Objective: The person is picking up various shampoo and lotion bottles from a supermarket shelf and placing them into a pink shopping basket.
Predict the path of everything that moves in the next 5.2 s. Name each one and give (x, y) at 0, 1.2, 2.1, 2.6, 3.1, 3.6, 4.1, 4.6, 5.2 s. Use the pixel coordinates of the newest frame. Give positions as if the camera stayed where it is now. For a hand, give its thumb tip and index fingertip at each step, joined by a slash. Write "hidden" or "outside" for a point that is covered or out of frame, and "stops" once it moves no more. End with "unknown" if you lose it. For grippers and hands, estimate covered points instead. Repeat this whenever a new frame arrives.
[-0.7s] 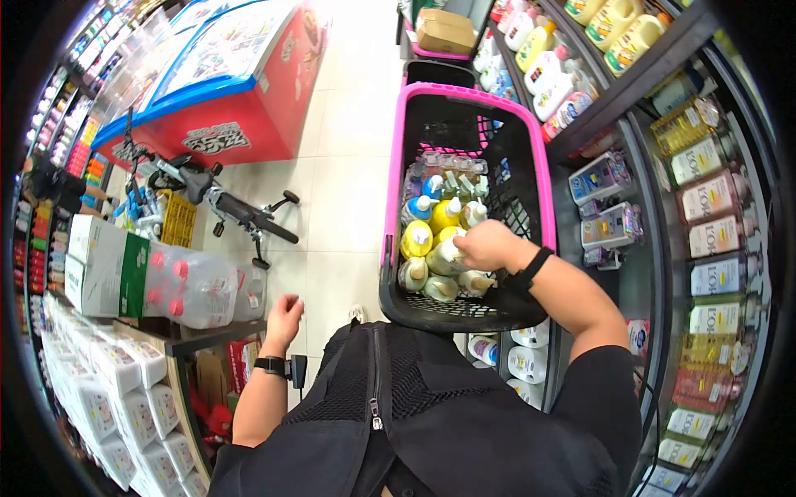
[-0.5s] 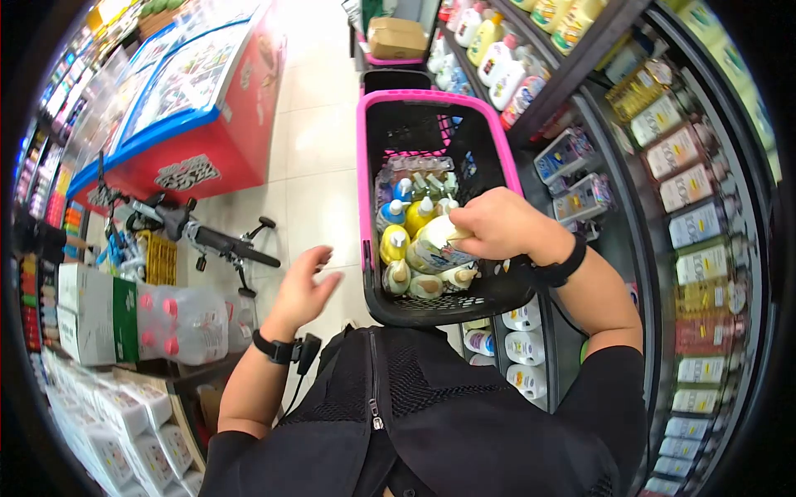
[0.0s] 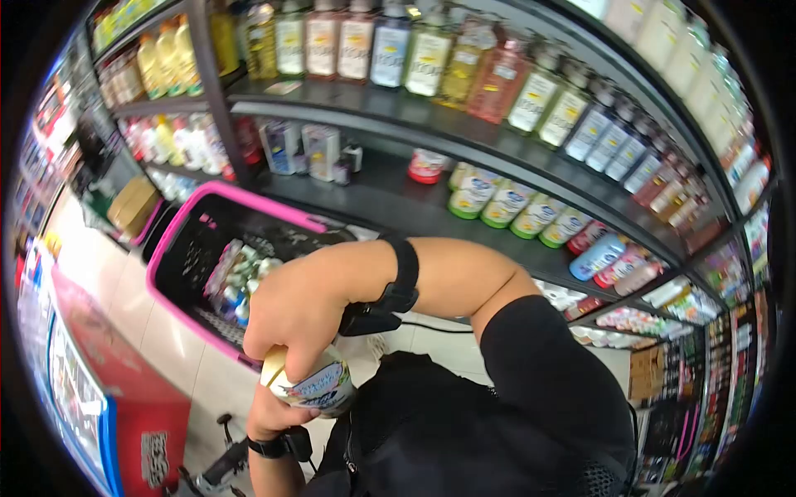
white and green lotion bottle with gold pump: (312, 383) (589, 268) (580, 242) (573, 247) (576, 249) (575, 248) (575, 248) (575, 248) hidden
left hand: (318, 411)/(304, 350) (569, 291)/(562, 262) (556, 266)/(554, 244) (559, 268)/(552, 245) (561, 268)/(555, 246) (552, 269)/(547, 251) (394, 397)/(386, 402) (355, 435)/(350, 438) (355, 465)/(358, 468)
right hand: (296, 367)/(285, 347) (579, 271)/(575, 255) (579, 247)/(584, 233) (562, 329)/(558, 329) (551, 387)/(548, 393) (547, 384)/(546, 388) (540, 354)/(542, 356) (470, 335)/(473, 337) (311, 317)/(306, 307)

